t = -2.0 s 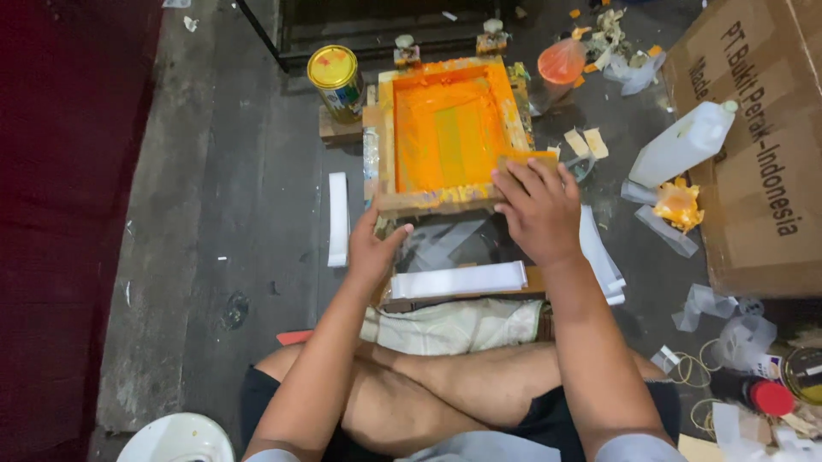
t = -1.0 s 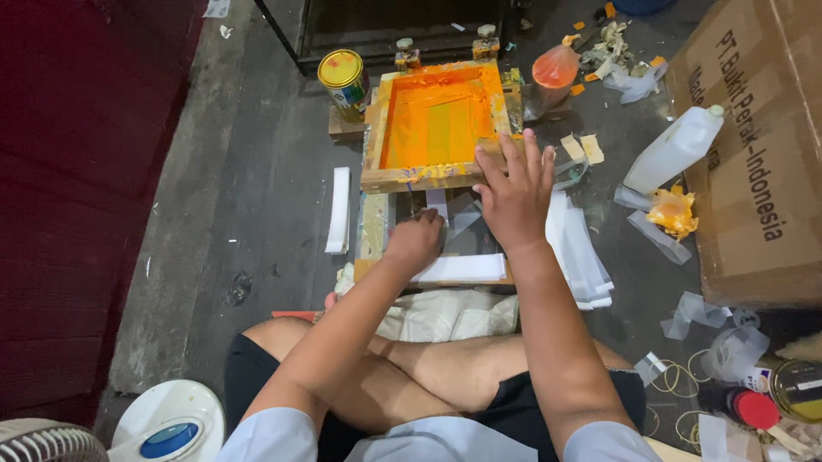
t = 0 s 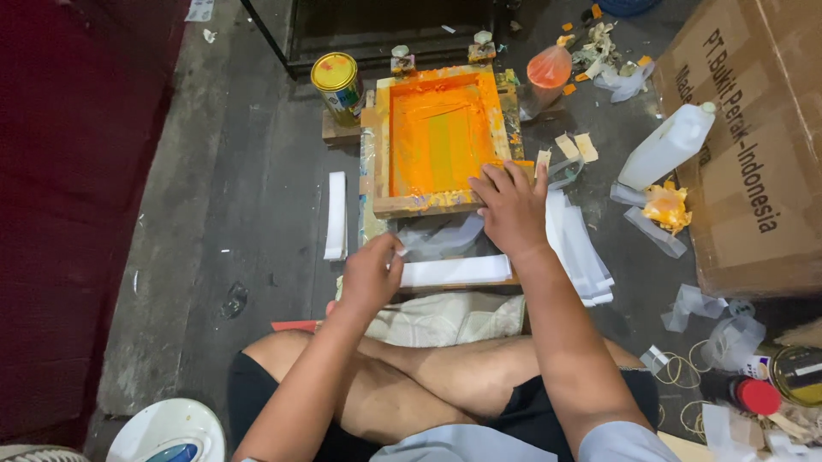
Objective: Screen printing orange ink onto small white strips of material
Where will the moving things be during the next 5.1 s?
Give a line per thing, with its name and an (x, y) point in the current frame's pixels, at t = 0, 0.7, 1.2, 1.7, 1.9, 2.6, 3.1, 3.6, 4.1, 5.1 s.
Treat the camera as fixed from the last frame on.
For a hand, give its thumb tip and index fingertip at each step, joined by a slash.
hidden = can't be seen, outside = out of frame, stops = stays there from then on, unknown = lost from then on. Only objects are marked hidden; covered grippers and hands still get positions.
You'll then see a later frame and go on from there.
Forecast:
ink-stained wooden squeegee: (510, 177) (486, 194) stops
translucent white strip: (439, 240) (438, 215) (450, 212) (448, 206) (446, 203) (440, 203) (440, 203) (443, 199) (452, 206) (439, 205)
left hand: (397, 257)/(400, 250) (378, 226)/(377, 220) (402, 242)/(397, 231) (397, 241)/(395, 231) (396, 241)/(394, 231) (393, 239)/(390, 228) (392, 238)/(389, 228) (387, 232)/(391, 223) (399, 235)/(400, 230) (384, 229)/(383, 231)
right hand: (483, 211)/(472, 184) (419, 255)/(430, 220) (413, 226)/(425, 226) (429, 213)/(437, 217) (440, 205)/(443, 213) (479, 180)/(478, 194) (496, 176)/(489, 187) (504, 175)/(486, 180) (423, 223)/(429, 212) (460, 179)/(462, 179)

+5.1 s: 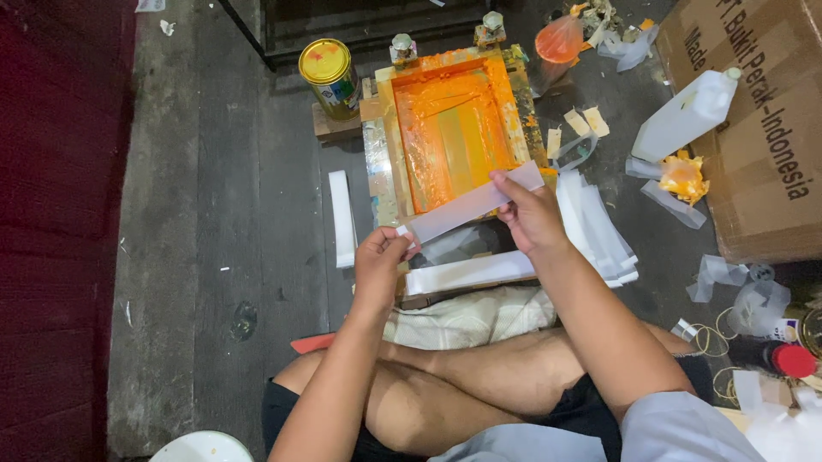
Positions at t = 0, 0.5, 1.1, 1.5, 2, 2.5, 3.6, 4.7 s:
translucent white strip: (470, 204) (451, 203) (451, 188) (454, 201) (460, 205) (466, 203) (478, 212) (457, 224)
left hand: (410, 235)/(409, 237) (393, 231)/(391, 234) (382, 220)/(389, 223) (401, 233)/(390, 223) (415, 242)/(406, 221) (417, 244)/(408, 220) (420, 247)/(410, 242) (393, 245)/(393, 228)
right hand: (493, 175)/(492, 174) (507, 172)/(506, 167) (512, 176)/(511, 168) (522, 176)/(514, 169) (517, 172)/(519, 154) (525, 169)/(498, 159) (441, 226)/(453, 215) (517, 204)/(511, 196)

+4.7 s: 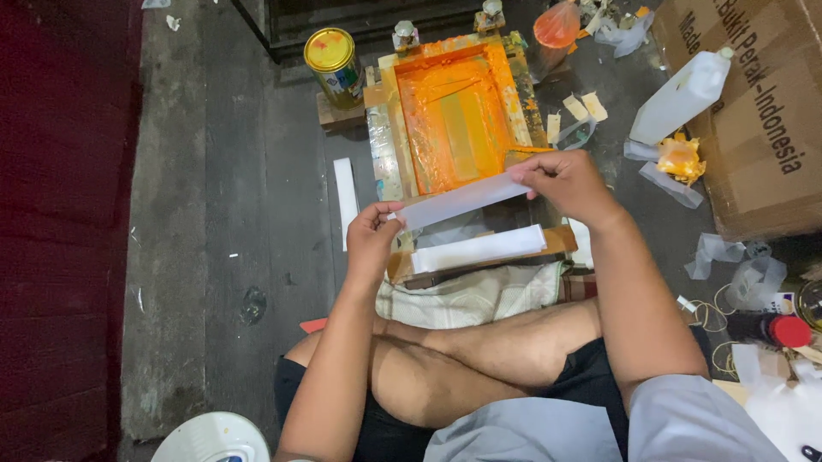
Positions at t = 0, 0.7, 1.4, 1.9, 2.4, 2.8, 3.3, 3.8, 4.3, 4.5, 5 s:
translucent white strip: (461, 200) (457, 184) (460, 185) (476, 188) (475, 196) (471, 205) (470, 230) (432, 248) (383, 234) (366, 213) (337, 199)
left hand: (399, 222)/(399, 207) (394, 217)/(392, 209) (403, 213)/(394, 203) (426, 226)/(420, 206) (436, 232)/(427, 221) (424, 241)/(415, 232) (418, 260)/(414, 248) (379, 282)/(379, 266) (347, 265)/(345, 255) (349, 258)/(349, 248) (335, 252)/(345, 243)
right hand: (518, 178)/(513, 170) (519, 173)/(518, 160) (521, 175)/(521, 142) (555, 160)/(496, 145) (437, 220)/(442, 209) (470, 193)/(481, 187) (523, 204)/(520, 195) (488, 221)/(480, 215) (423, 205)/(416, 200) (386, 171)/(379, 169) (333, 146)/(328, 149)

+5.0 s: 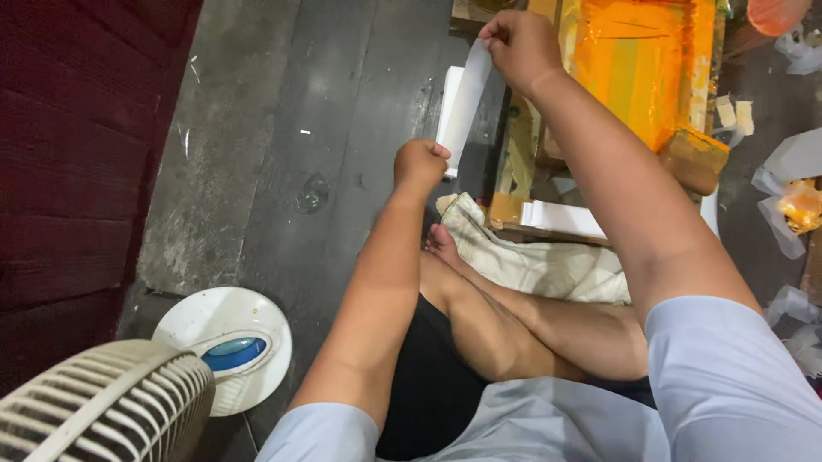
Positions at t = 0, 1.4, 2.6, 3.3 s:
translucent white strip: (465, 105) (447, 117) (478, 118) (478, 118)
left hand: (436, 164)/(448, 158) (441, 149)/(439, 147) (576, 168)/(565, 151) (595, 176)/(593, 152)
right hand: (490, 39)/(484, 40) (453, 92)/(447, 74) (709, 211)/(705, 180) (670, 173)/(674, 153)

